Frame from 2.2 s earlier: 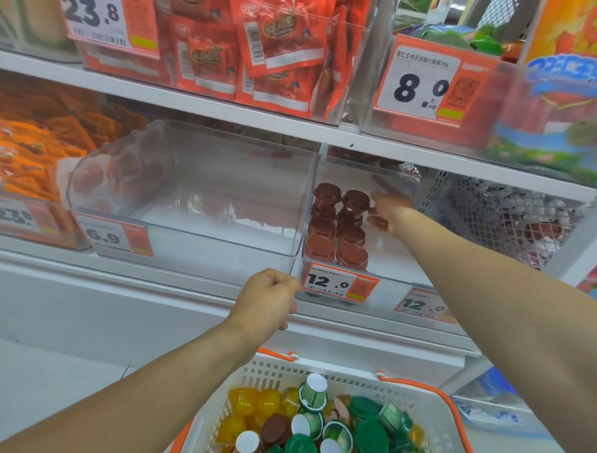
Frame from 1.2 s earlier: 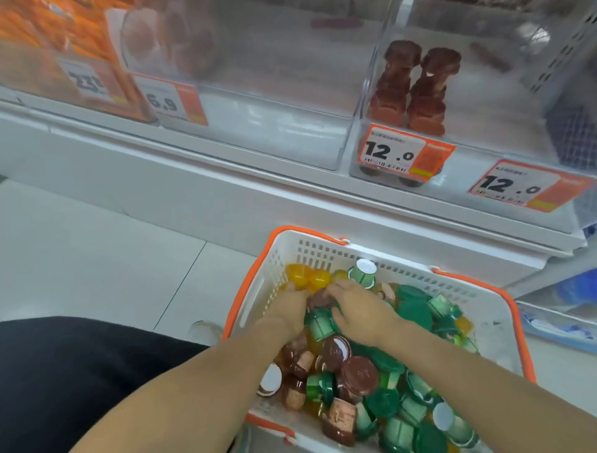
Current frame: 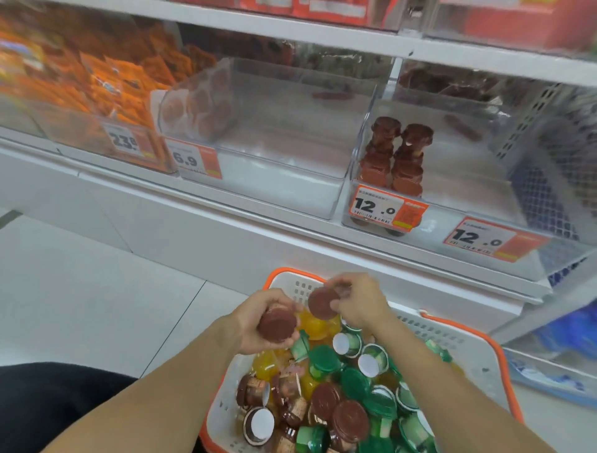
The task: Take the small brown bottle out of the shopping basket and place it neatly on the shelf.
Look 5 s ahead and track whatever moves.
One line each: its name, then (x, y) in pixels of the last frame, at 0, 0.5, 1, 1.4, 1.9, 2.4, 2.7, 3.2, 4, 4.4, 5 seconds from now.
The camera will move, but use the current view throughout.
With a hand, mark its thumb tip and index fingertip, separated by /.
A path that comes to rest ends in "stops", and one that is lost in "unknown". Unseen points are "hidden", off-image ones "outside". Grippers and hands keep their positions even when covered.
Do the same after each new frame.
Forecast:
small brown bottle: (324, 303) (383, 199) (389, 171) (393, 146) (384, 147) stops
small brown bottle: (277, 324) (344, 221) (356, 217) (353, 210) (355, 208) (353, 198) (365, 188) (374, 188) (416, 153) stops
left hand: (297, 304)/(303, 314) (384, 170)/(389, 210) (377, 171)/(373, 190) (368, 187)/(372, 202) (357, 181)/(375, 206) (340, 164)/(370, 197) (363, 156)/(386, 188) (374, 166)/(396, 184) (362, 206)/(374, 209) (362, 220)/(368, 227) (294, 366)/(278, 362)
right hand: (337, 303)/(325, 289) (403, 190)/(383, 193) (408, 154)/(402, 163) (396, 134)/(405, 133) (386, 146)/(383, 140) (389, 136)/(380, 142) (378, 188)/(383, 182) (388, 176)/(387, 167) (412, 162)/(420, 147) (418, 174)/(415, 171) (328, 422)/(339, 391)

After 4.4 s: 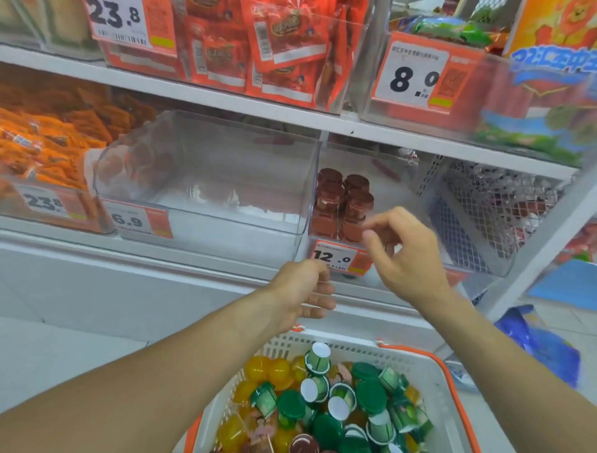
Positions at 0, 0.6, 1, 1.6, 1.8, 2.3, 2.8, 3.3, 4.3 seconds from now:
small brown bottle: hidden outside outside (374, 280) (373, 264) (355, 242) (337, 210) (327, 209) (329, 214)
small brown bottle: hidden hidden outside (325, 325) (353, 320) (341, 302) (345, 299) (350, 295) (352, 273)
left hand: (324, 273)/(330, 279) (266, 429)/(248, 429) outside/(268, 431) (342, 276)/(368, 328) (390, 274)/(380, 303) (344, 235)/(379, 297) (357, 274)/(358, 291) (348, 256)/(358, 277) (357, 250)/(363, 276)
right hand: (369, 230)/(367, 228) outside/(314, 445) outside (366, 249)/(363, 260) (372, 224)/(368, 262) (371, 229)/(357, 226) (336, 210)/(345, 202) (326, 213)/(329, 205) (365, 255)/(361, 252)

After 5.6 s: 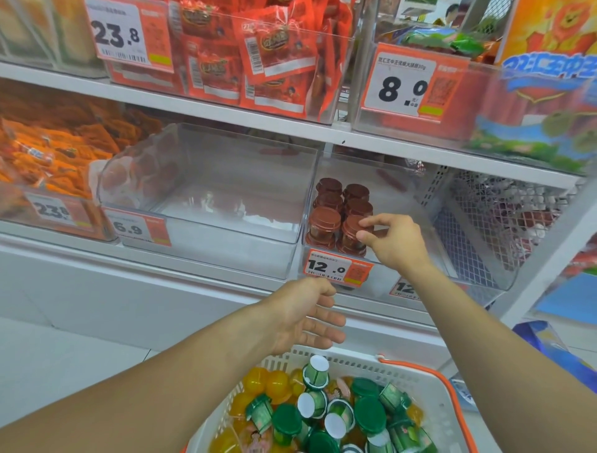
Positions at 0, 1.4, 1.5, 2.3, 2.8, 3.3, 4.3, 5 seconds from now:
small brown bottle: hidden outside outside (353, 273) (343, 275) (339, 233) (325, 236) (325, 236)
small brown bottle: hidden hidden outside (323, 310) (320, 316) (316, 304) (319, 283) (356, 254)
left hand: (331, 291)/(334, 305) outside/(221, 435) outside (341, 300)/(357, 322) (337, 269)/(351, 310) (323, 265)/(338, 293) (323, 256)/(344, 284) (321, 231)/(349, 262)
right hand: (359, 231)/(361, 223) outside/(287, 447) outside/(285, 447) (363, 271)/(353, 261) (356, 231)/(332, 248) (348, 220)/(347, 218) (335, 253)/(329, 247) (373, 272)/(358, 224)

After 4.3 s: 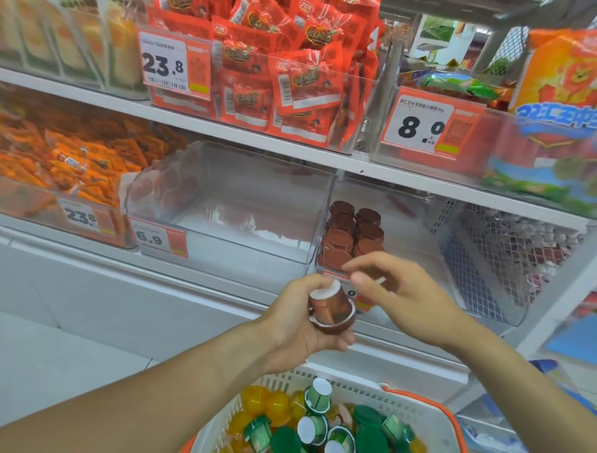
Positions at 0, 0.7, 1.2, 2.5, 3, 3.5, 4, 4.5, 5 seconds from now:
small brown bottle: (330, 305) (368, 279) (368, 269) stops
small brown bottle: hidden hidden hidden hidden outside outside outside (334, 366) (358, 288)
small brown bottle: hidden hidden hidden hidden outside outside outside (284, 402) (328, 322)
left hand: (337, 279)/(356, 308) (337, 255)/(361, 287) (352, 278)/(349, 274) (351, 339)/(353, 349) unknown
right hand: (350, 277)/(343, 271) (386, 299)/(372, 251) (391, 267)/(386, 243) (393, 261)/(388, 263) outside outside outside (346, 341)/(332, 373) (367, 270)/(337, 280)

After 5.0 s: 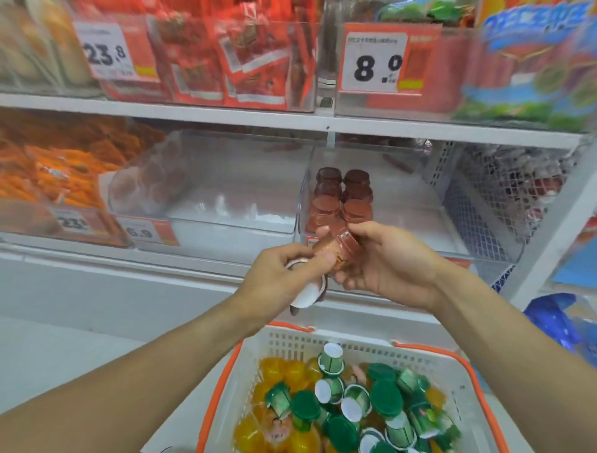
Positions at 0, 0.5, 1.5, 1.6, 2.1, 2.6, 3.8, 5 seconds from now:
small brown bottle: (338, 248) (322, 225) (357, 175) (348, 166) (329, 177) (327, 174) (329, 169) (329, 169)
small brown bottle: (306, 283) (294, 247) (311, 260) (318, 260) (315, 256) (311, 256) (328, 190) (327, 194)
left hand: (335, 255)/(327, 269) (333, 250)/(304, 225) (318, 230)/(308, 238) (320, 234)/(314, 238) (316, 231)/(314, 242) (302, 238)/(311, 244) (327, 248)/(304, 199) (312, 342)/(312, 326)
right hand: (345, 228)/(317, 243) (339, 216)/(321, 213) (353, 168)/(366, 165) (343, 162)/(357, 159) (322, 176)/(336, 169) (333, 171)/(335, 166) (334, 185)/(344, 176) (357, 345)/(354, 350)

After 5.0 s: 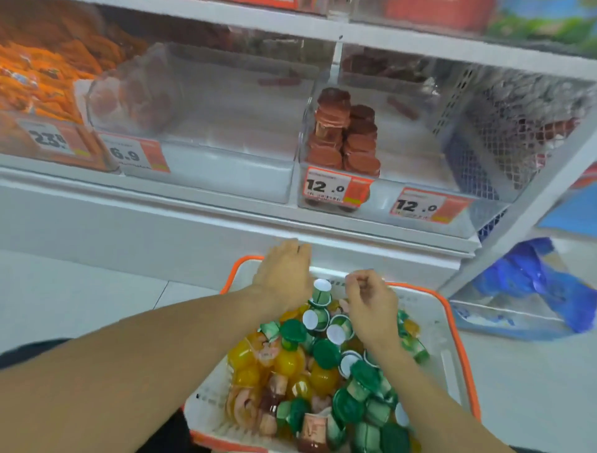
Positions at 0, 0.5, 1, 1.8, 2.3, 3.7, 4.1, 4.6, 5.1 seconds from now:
small brown bottle: (313, 432) (313, 432) (325, 434) (346, 313) (362, 277) (375, 117) (363, 119) (356, 100) (356, 100)
small brown bottle: (275, 390) hidden hidden (286, 392) (305, 376) (322, 159) (326, 167) (318, 154) (322, 123)
left hand: (305, 273)/(305, 259) (302, 387)/(290, 375) (290, 387)/(290, 373) (281, 376)/(277, 365) (293, 362)/(294, 358) (319, 172)/(336, 177) (332, 170)/(353, 184) (319, 169)/(341, 170) (328, 132)/(339, 142)
right hand: (349, 276)/(346, 281) (313, 393)/(320, 384) (321, 438)/(321, 417) (352, 305)/(332, 306) (367, 255)/(336, 271) (378, 110)/(380, 128) (368, 112)/(373, 126) (384, 75)/(385, 97) (343, 130)/(337, 128)

